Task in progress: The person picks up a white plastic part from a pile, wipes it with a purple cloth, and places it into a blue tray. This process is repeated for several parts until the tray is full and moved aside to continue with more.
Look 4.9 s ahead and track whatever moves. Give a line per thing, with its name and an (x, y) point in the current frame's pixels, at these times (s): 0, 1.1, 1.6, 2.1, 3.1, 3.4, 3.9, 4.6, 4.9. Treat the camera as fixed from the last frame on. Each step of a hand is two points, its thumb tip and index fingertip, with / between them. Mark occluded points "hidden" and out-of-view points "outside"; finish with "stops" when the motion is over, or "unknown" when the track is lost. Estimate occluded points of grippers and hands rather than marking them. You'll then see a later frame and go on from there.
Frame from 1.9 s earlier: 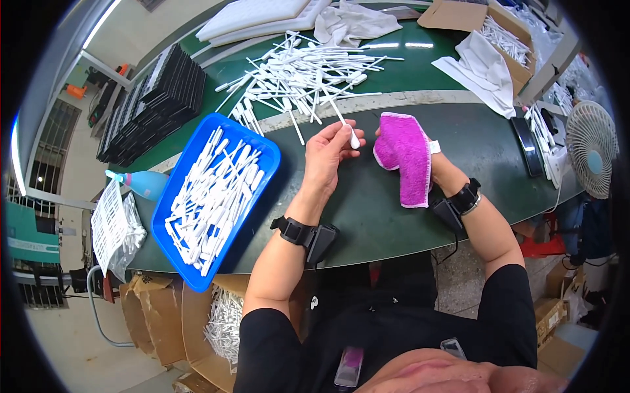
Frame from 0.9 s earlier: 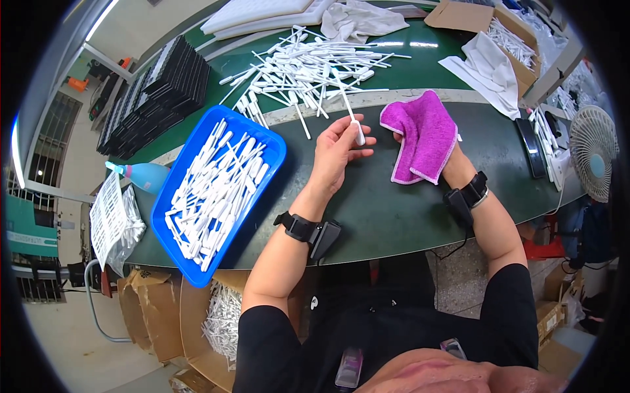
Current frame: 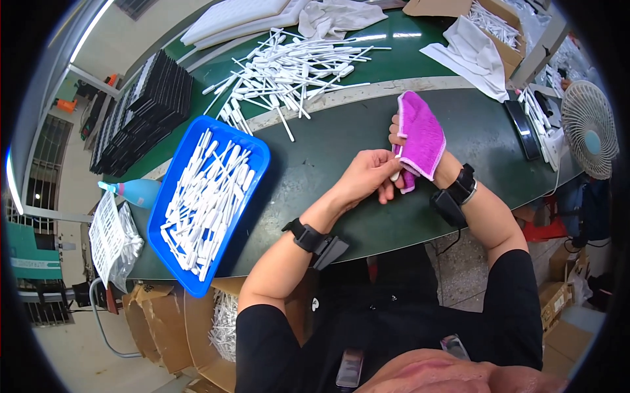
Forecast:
purple cloth: (420, 136) (393, 150) (390, 167) (391, 165) (408, 135) (405, 135) (401, 135) (397, 149) (384, 172)
white plastic stick part: (399, 149) (331, 124) (242, 170) hidden hidden hidden hidden hidden hidden
white plastic stick part: hidden hidden hidden hidden (327, 111) (328, 116) (330, 113) (373, 122) (344, 149)
left hand: (399, 165)/(399, 175) (296, 113)/(318, 116) (219, 180)/(222, 181) (263, 102)/(263, 101) (315, 130)/(326, 142) (314, 136)/(323, 148) (335, 135)/(342, 146) (375, 156)/(379, 171) (327, 127)/(343, 136)
right hand: (407, 117)/(400, 121) (366, 144)/(358, 119) (363, 160)/(343, 149) (362, 146)/(353, 157) (387, 126)/(374, 107) (385, 130)/(372, 102) (379, 132)/(369, 117) (370, 152)/(358, 165) (361, 172)/(349, 151)

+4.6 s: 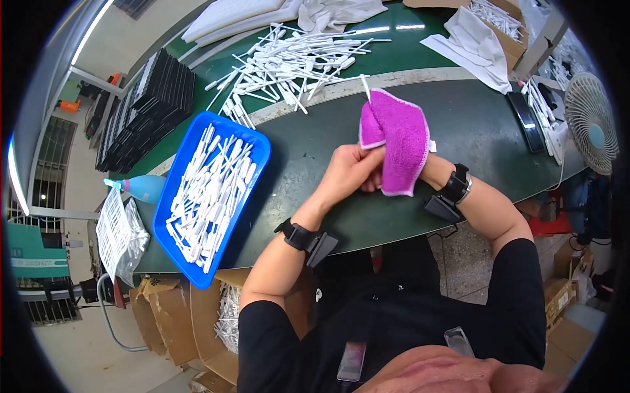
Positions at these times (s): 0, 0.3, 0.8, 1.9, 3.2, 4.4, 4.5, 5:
purple cloth: (397, 140) (385, 163) (393, 142) (393, 150) (397, 137) (402, 132) (402, 129) (402, 125)
white plastic stick part: (372, 113) (343, 140) (349, 132) hidden hidden hidden hidden hidden
white plastic stick part: hidden hidden hidden hidden hidden (307, 112) (318, 116) (330, 121)
bunch of white plastic parts: hidden hidden hidden hidden (315, 98) (333, 92) stops
left hand: (374, 147)/(379, 162) (325, 119)/(341, 127) (343, 140)/(350, 137) (265, 113)/(257, 112) (303, 104)/(293, 104) (332, 117)/(343, 116) (329, 120)/(342, 121) (339, 127)/(350, 131)
right hand: (369, 143)/(358, 156) (361, 164)/(349, 142) (370, 147)/(359, 114) (376, 143)/(383, 153) (370, 107)/(375, 131) (376, 111)/(363, 116) (376, 107)/(364, 115) (380, 98)/(368, 118)

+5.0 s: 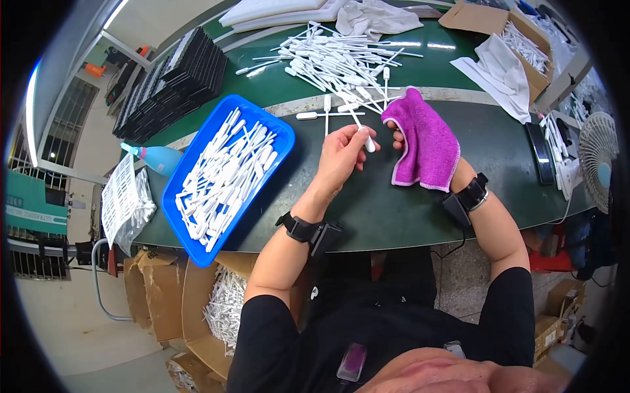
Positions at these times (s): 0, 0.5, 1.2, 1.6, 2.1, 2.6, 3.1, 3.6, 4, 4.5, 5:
purple cloth: (425, 139) (433, 145) (428, 135) (421, 138) (418, 152) (401, 172) (422, 138) (418, 140) (418, 144) (420, 143) (433, 145)
white plastic stick part: (358, 123) (407, 162) (397, 137) (404, 152) (391, 117) (363, 152) (266, 141) hidden hidden hidden hidden
white plastic stick part: hidden (340, 158) (340, 158) (340, 158) (340, 158) (340, 158) (340, 158) (355, 116) (358, 102) (363, 105) (416, 151)
left hand: (366, 130)/(375, 135) (409, 174)/(406, 187) (403, 162)/(412, 168) (406, 170)/(411, 178) (373, 141)/(373, 146) (353, 151)/(365, 150) (276, 133)/(266, 134) (360, 125)/(349, 121) (349, 119)/(347, 109) (356, 125)/(356, 114) (405, 166)/(403, 180)
right hand: (409, 110)/(394, 126) (432, 105)/(414, 124) (432, 95)/(403, 101) (418, 110)/(391, 120) (391, 151)/(387, 145) (368, 165)/(358, 170) (402, 132)/(395, 126) (405, 123)/(396, 130) (402, 134)/(394, 129) (404, 132)/(394, 121) (422, 119)/(406, 126)

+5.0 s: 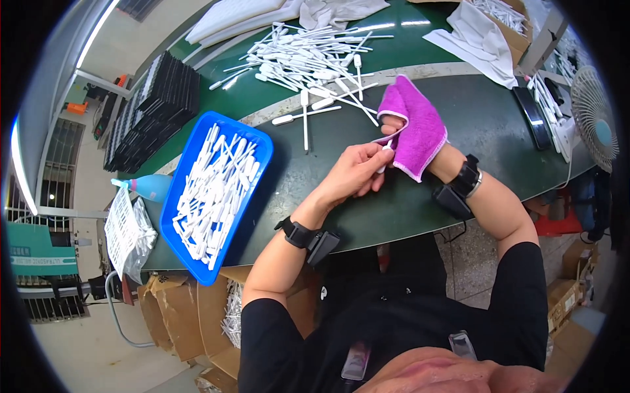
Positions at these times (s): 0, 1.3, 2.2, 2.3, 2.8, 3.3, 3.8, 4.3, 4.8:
purple cloth: (414, 128) (391, 144) (394, 138) (395, 135) (398, 134) (397, 134) (403, 125) (406, 130) (398, 138)
white plastic stick part: (394, 140) (193, 164) hidden hidden hidden hidden hidden hidden hidden
white plastic stick part: (305, 120) (305, 120) (294, 92) (313, 100) (335, 118) (366, 121) (348, 112) (392, 140) (380, 116)
left hand: (388, 155)/(388, 170) (184, 140)/(203, 145) (294, 87)/(298, 89) (304, 97)/(316, 95) (341, 126)/(345, 117) (364, 145)/(364, 138) (343, 130)/(353, 126) (390, 161)/(393, 170) (372, 144)/(374, 149)
right hand: (398, 103)/(382, 113) (376, 150)/(367, 145) (377, 139)/(384, 147) (375, 131)/(378, 141) (375, 115)/(366, 126) (371, 130)/(364, 130) (385, 104)/(372, 112) (386, 110)/(378, 129) (379, 148)/(365, 149)

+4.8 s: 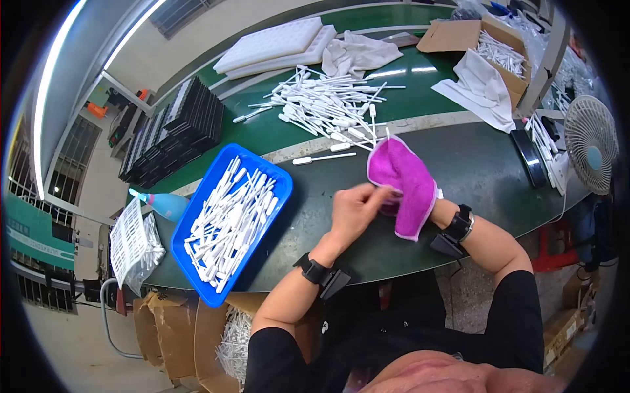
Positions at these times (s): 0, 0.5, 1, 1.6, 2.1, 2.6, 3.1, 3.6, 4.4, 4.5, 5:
purple cloth: (406, 183) (394, 205) (391, 201) (400, 190) (400, 183) (401, 185) (423, 184) (399, 205) (388, 204) (389, 201) (392, 197)
white plastic stick part: (391, 162) (345, 180) (268, 213) hidden hidden hidden hidden hidden hidden hidden hidden
white plastic stick part: (324, 158) (324, 158) (324, 158) (328, 158) (329, 157) (360, 167) (395, 194) (366, 176) (230, 199) (231, 193) hidden
left hand: (383, 187)/(384, 192) (326, 167)/(338, 170) (244, 214)/(254, 209) (311, 166)/(310, 165) (331, 173)/(337, 165) (354, 179)/(358, 174) (394, 209)/(393, 223) (355, 172)/(364, 182) (229, 184)/(228, 179) (227, 183)/(223, 179) (345, 152)/(344, 148)
right hand: (389, 191)/(376, 192) (381, 194)/(364, 194) (373, 217)/(361, 196) (383, 185)/(374, 183) (386, 160)/(378, 170) (388, 171)/(381, 178) (411, 140)/(416, 160) (384, 223)/(371, 198) (380, 216)/(367, 203) (379, 217)/(367, 205) (386, 216)/(368, 193)

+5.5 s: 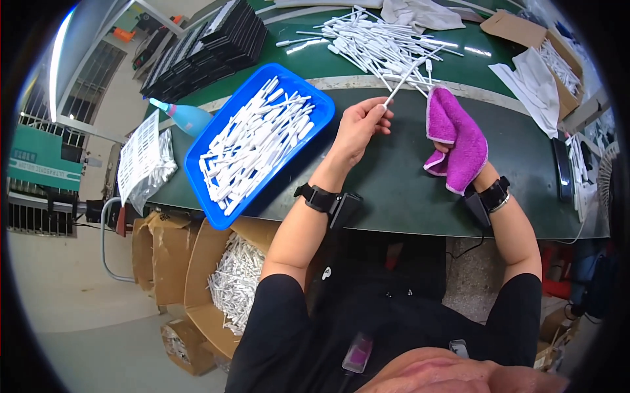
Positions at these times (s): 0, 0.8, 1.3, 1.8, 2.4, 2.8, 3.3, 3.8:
purple cloth: (458, 138) (452, 153) (466, 148) (456, 165) (449, 167) (443, 166) (449, 154) (448, 151)
white plastic stick part: (396, 90) (431, 120) (443, 149) (435, 134) (423, 138) (386, 113) hidden hidden
left hand: (384, 103)/(391, 100) (419, 135)/(418, 135) (443, 158)/(442, 166) (418, 126)/(415, 123) (412, 119)/(413, 122) (364, 92)/(367, 94) (305, 67)/(294, 72) (400, 85)/(395, 77)
right hand: (449, 112)/(432, 101) (440, 112)/(425, 123) (452, 109)/(447, 119) (439, 138)/(427, 145) (428, 149)/(419, 164) (420, 143)/(405, 152) (431, 131)/(418, 140) (432, 127)/(422, 136)

